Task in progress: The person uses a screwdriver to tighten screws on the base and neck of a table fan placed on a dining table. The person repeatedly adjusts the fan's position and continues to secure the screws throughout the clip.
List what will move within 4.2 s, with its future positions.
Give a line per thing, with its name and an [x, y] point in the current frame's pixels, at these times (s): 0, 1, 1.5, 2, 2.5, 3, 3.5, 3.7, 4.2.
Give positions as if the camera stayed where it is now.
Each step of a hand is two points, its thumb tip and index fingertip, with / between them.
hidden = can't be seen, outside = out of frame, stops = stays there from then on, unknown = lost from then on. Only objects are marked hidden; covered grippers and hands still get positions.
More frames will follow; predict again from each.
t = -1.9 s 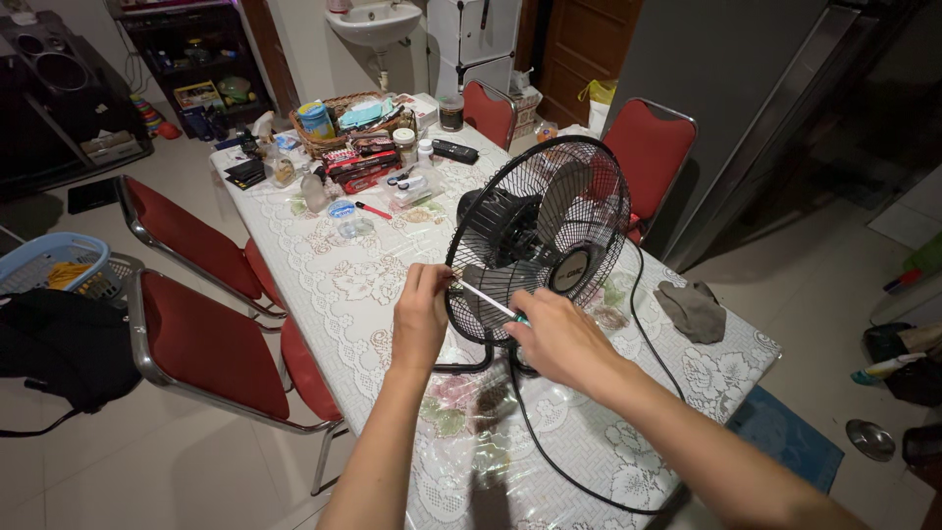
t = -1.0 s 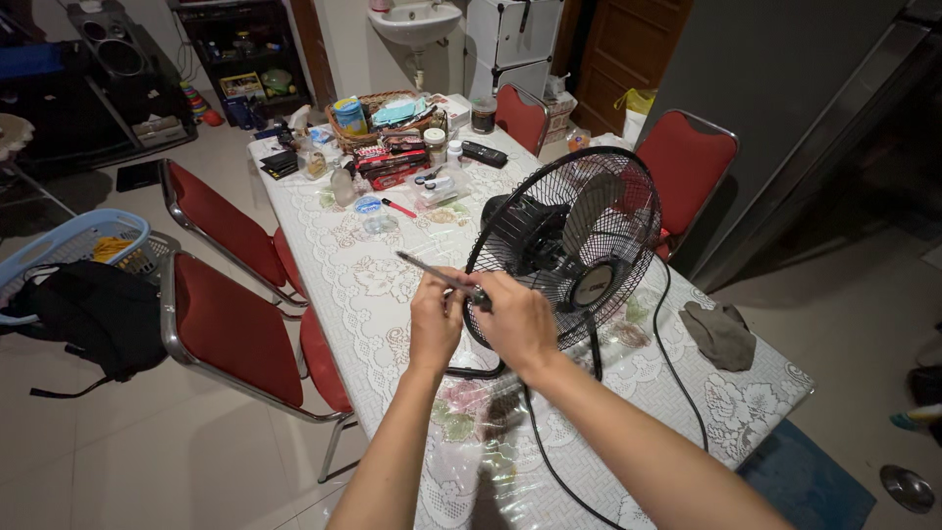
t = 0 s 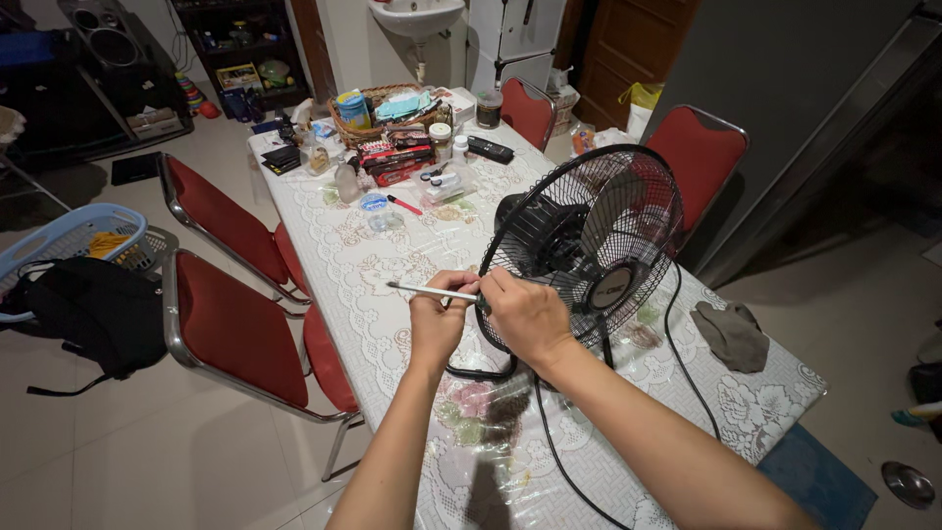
black table fan: [580, 250] [589, 250] [592, 252] [604, 264] [603, 259] [601, 257] [595, 258] stops
green-handled screwdriver: [459, 296] [541, 493] [599, 417] [686, 207] [668, 211] [654, 216] [646, 217] [646, 216] [637, 223]
left hand: [474, 285]/[475, 280] [487, 283]/[485, 272] [493, 273]/[487, 256] [577, 171]/[581, 153] [570, 171]/[568, 162] stops
right hand: [497, 298]/[491, 293] [552, 511]/[554, 502] [584, 429]/[585, 419] [697, 235]/[683, 218] [685, 230]/[665, 213] [672, 232]/[649, 222] [663, 234]/[642, 223] [661, 233]/[641, 223] [647, 244]/[635, 232]

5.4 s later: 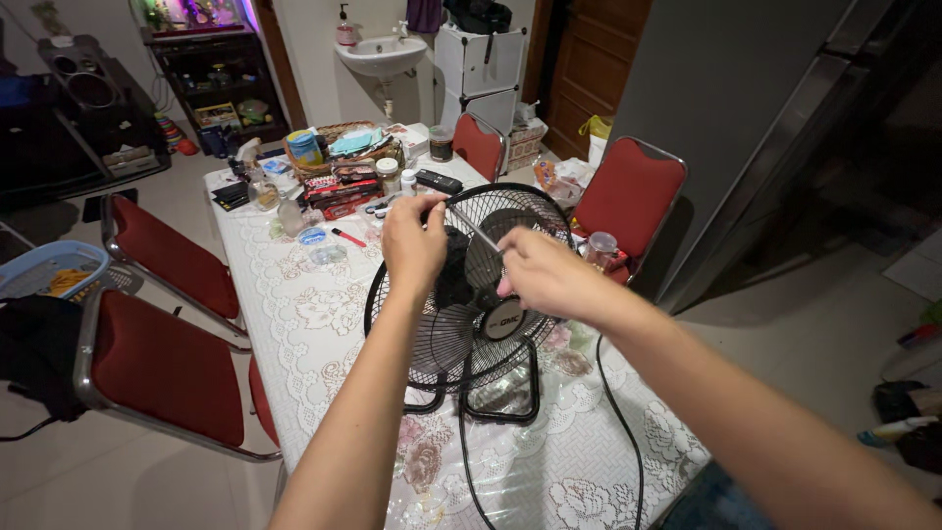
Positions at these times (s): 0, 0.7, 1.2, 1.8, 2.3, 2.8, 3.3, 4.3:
green-handled screwdriver: [493, 246] [503, 248] [499, 233] [480, 185] [446, 185] [428, 205] [444, 184] [441, 193]
right hand: [506, 251]/[501, 249] [517, 267]/[520, 255] [524, 261]/[521, 251] [478, 220]/[490, 212] [451, 209]/[468, 199] [449, 222]/[462, 196] [451, 208]/[464, 200] [450, 214]/[466, 212]

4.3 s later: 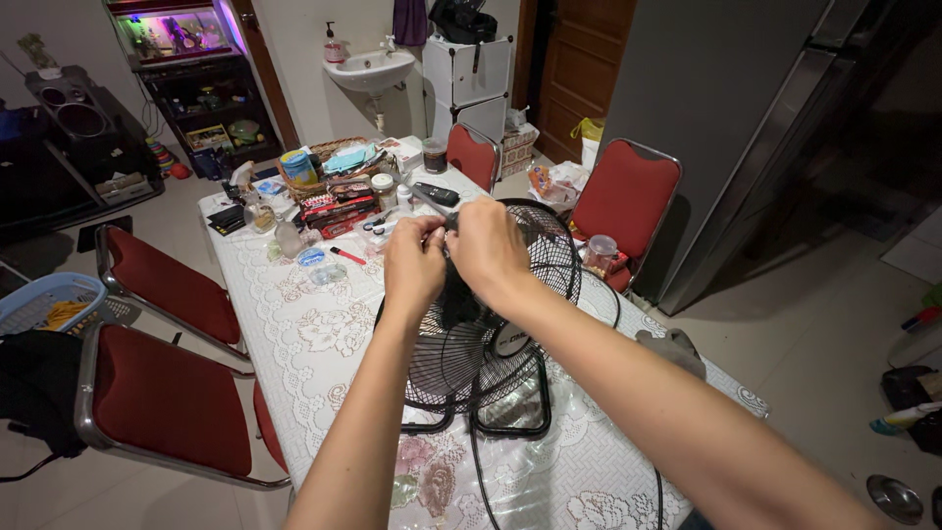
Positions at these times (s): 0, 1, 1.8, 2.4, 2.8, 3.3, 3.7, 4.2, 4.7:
green-handled screwdriver: [440, 211] [459, 192] [492, 211] [519, 269] [510, 270] [507, 268] stops
right hand: [451, 232]/[467, 228] [458, 219]/[474, 225] [477, 251]/[495, 241] [529, 294]/[529, 271] [520, 295]/[520, 275] [519, 294]/[518, 274] [519, 294]/[516, 274] [521, 289]/[516, 275] [532, 286]/[525, 264]

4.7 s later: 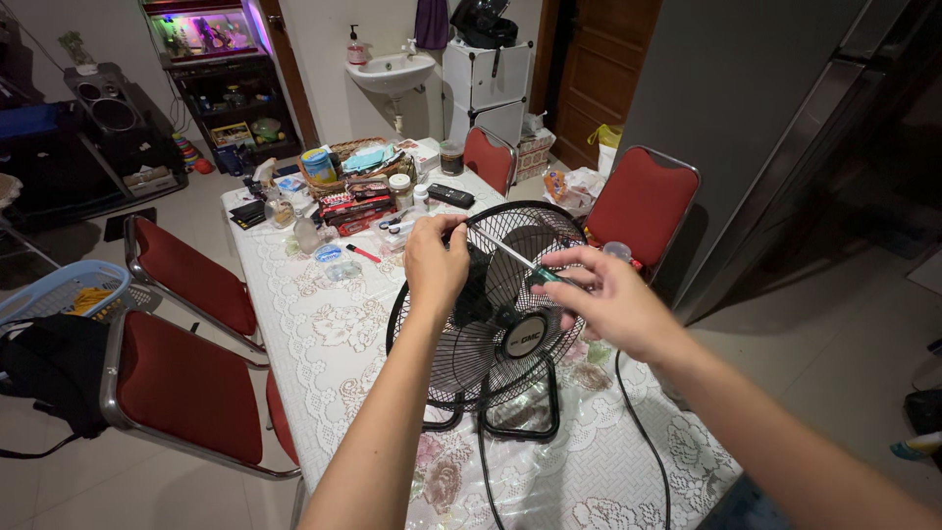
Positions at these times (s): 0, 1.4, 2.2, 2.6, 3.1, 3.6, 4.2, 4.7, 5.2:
green-handled screwdriver: [528, 264] [532, 261] [530, 258] [530, 259] [531, 257] [530, 257] [542, 255] [559, 223] [491, 207]
left hand: [462, 226]/[460, 221] [464, 221]/[460, 220] [463, 219]/[458, 213] [462, 226]/[467, 218] [461, 226]/[466, 215] [464, 224]/[473, 219] [461, 232]/[469, 223] [457, 231]/[465, 225] [468, 298]/[469, 293]
right hand: [552, 288]/[545, 266] [538, 288]/[550, 254] [541, 291]/[551, 254] [546, 287]/[557, 266] [551, 286]/[561, 274] [556, 287]/[562, 271] [592, 278]/[582, 252] [599, 261]/[601, 236] [494, 238]/[508, 213]

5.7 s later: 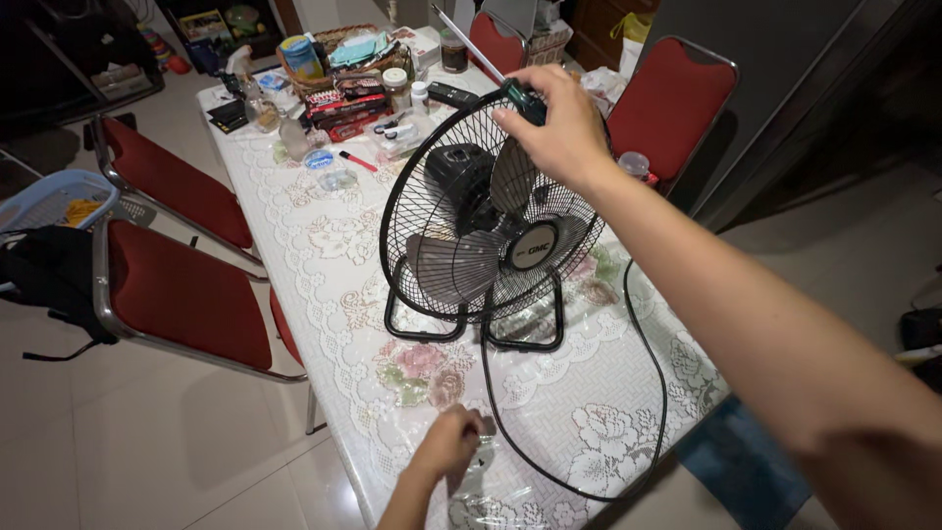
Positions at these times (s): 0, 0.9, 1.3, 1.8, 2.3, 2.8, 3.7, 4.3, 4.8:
black table fan: [493, 209] [501, 208] [514, 193] [505, 197] stops
green-handled screwdriver: [500, 79] [526, 58] [678, 67] [672, 160] [660, 156] [659, 155] [674, 133] stops
left hand: [470, 436]/[478, 430] [512, 342]/[509, 326] [559, 77]/[558, 46] [586, 82]/[581, 82] [583, 102]/[588, 103] stops
right hand: [498, 115]/[512, 84] [522, 100]/[534, 68] [673, 91]/[663, 98] [685, 191]/[679, 180] [672, 183]/[664, 174] [675, 180]/[667, 168] [684, 165]/[699, 129] [683, 166]/[701, 133] [679, 164]/[700, 137]

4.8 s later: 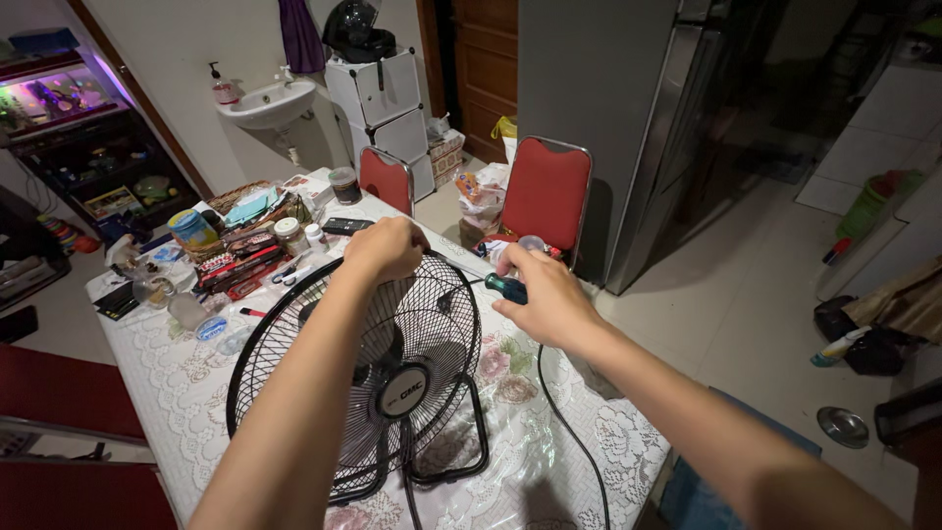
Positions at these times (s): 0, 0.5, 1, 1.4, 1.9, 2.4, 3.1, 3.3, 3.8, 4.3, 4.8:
green-handled screwdriver: [481, 277] [482, 274] [483, 278] [489, 279] [464, 227] [449, 237] [448, 232] [442, 231] [455, 231] [449, 225] [440, 225]
right hand: [493, 305]/[507, 275] [496, 296]/[507, 276] [495, 293]/[508, 287] [513, 308]/[515, 276] [447, 253]/[452, 261] [443, 258]/[447, 271] [436, 255]/[441, 266] stops

